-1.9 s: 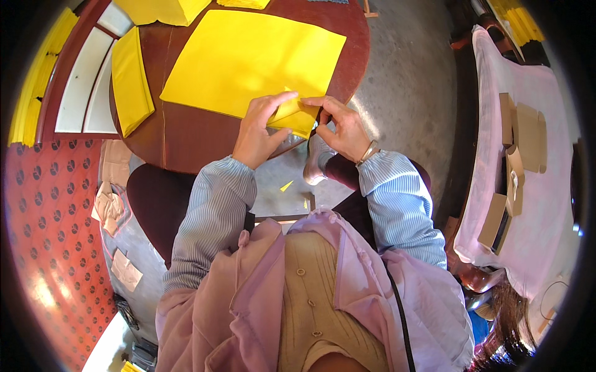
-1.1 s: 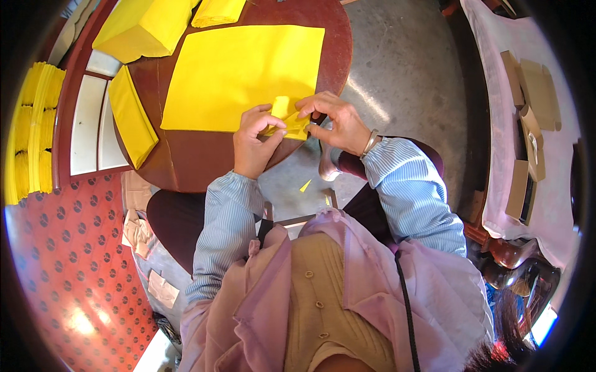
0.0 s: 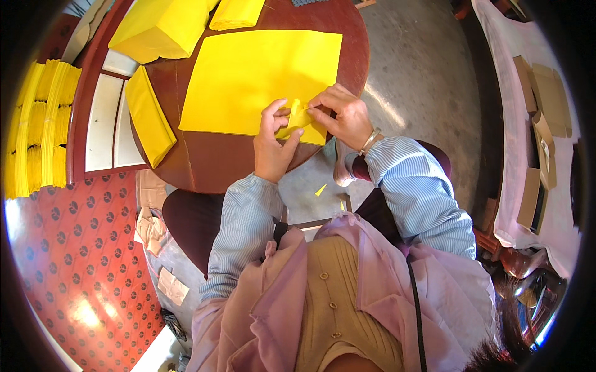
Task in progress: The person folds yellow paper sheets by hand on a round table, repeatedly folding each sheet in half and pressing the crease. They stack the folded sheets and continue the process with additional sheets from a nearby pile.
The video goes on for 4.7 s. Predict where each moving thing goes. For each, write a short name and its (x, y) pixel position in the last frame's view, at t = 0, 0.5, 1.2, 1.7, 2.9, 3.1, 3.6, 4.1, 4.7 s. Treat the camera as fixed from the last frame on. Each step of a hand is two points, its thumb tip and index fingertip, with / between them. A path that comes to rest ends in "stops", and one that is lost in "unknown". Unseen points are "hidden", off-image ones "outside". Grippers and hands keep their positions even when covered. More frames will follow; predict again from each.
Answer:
left hand: (297, 129)/(283, 104) (294, 124)/(283, 110) (304, 128)/(294, 114) (303, 131)/(297, 120) (301, 124)/(293, 113) (300, 124)/(293, 113) (305, 131)/(297, 112) stops
right hand: (313, 114)/(314, 106) (329, 111)/(334, 106) (305, 117)/(304, 109) outside (332, 137)/(325, 131) (329, 132)/(327, 126) (326, 128)/(328, 120) stops

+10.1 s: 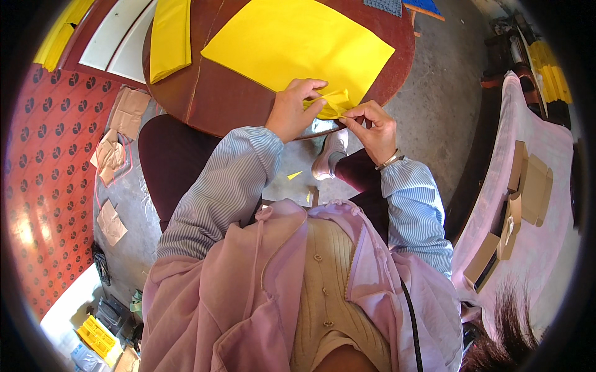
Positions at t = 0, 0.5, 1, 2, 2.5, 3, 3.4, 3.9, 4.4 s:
bundle of yellow paper sheets: (299, 49) (299, 45) (296, 63) (301, 66) (301, 65) (300, 66) stops
flat stack of yellow paper: hidden hidden (295, 67) (299, 70) (292, 111) stops
left hand: (322, 103)/(323, 84) (319, 110)/(321, 85) (348, 124)/(348, 94) (339, 118)/(346, 90) (282, 107)/(302, 91) (227, 72)/(219, 51) (225, 80)/(214, 58) (225, 79)/(209, 56) (228, 81)/(209, 49)
right hand: (343, 120)/(348, 115) (346, 115)/(354, 99) (362, 120)/(359, 105) (362, 114)/(360, 104) (359, 115)/(356, 106) (371, 88)/(373, 87) (368, 100)/(378, 88) (365, 99)/(383, 82) (364, 99)/(383, 81)

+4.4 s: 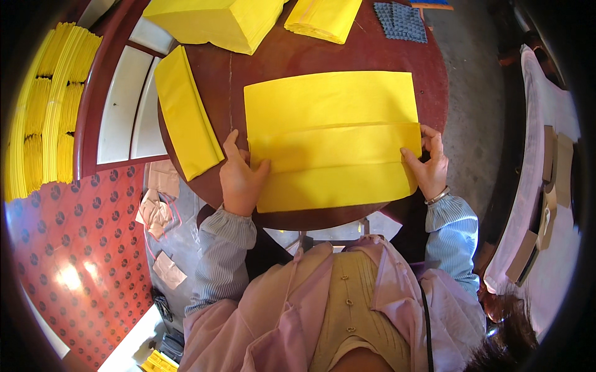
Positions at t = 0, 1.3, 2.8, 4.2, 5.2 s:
bundle of yellow paper sheets: (333, 139) (332, 126) (327, 158) (347, 147) (336, 139)
left hand: (266, 161)/(235, 131) (305, 147)/(278, 118) (286, 115)/(297, 94) (336, 170)/(344, 141) (277, 172)/(253, 146)
right hand: (404, 150)/(419, 128) (389, 143)/(396, 115) (365, 184)/(351, 155) (409, 157)/(402, 140) (414, 143)/(419, 111)

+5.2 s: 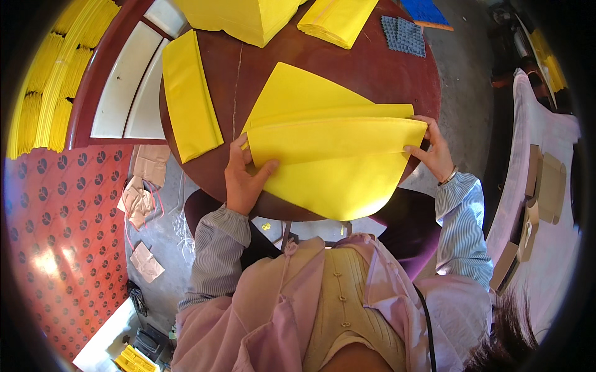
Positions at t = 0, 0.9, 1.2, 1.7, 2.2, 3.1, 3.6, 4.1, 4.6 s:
bundle of yellow paper sheets: (333, 136) (331, 136) (330, 136) (330, 138) (333, 135) (332, 126) (327, 122) (330, 114) (326, 117)
left hand: (274, 162)/(253, 135) (266, 155)/(237, 131) (263, 151)/(233, 130) (264, 149)/(234, 122) (259, 151)/(240, 125) (311, 134)/(291, 105) (306, 132)/(313, 111) (304, 125)/(308, 112) (294, 143)/(287, 139)
right hand: (405, 147)/(412, 118) (410, 139)/(413, 116) (409, 137)/(413, 115) (410, 136)/(415, 113) (406, 135)/(415, 113) (336, 146)/(337, 116) (332, 139)/(324, 118) (336, 126)/(333, 114) (336, 131)/(349, 133)

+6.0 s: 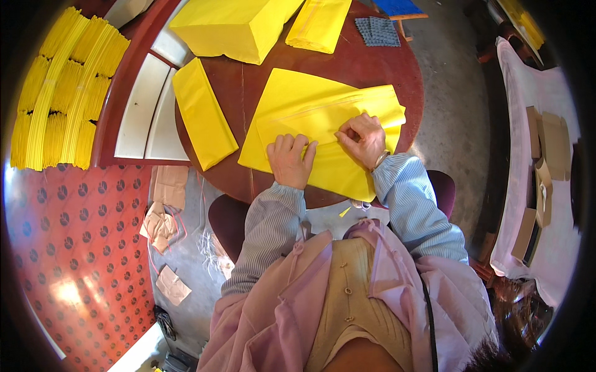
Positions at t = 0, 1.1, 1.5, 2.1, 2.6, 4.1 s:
bundle of yellow paper sheets: (328, 117) (328, 120) (326, 123) (331, 125) (335, 127) (336, 129)
left hand: (313, 148)/(306, 144) (308, 156)/(308, 145) (303, 156)/(299, 144) (318, 144)/(314, 133) (331, 151)/(331, 141) (294, 151)/(286, 149)
right hand: (341, 137)/(344, 133) (343, 141)/(340, 133) (342, 149)/(338, 140) (366, 134)/(366, 128) (365, 146)/(366, 139) (389, 143)/(391, 138)

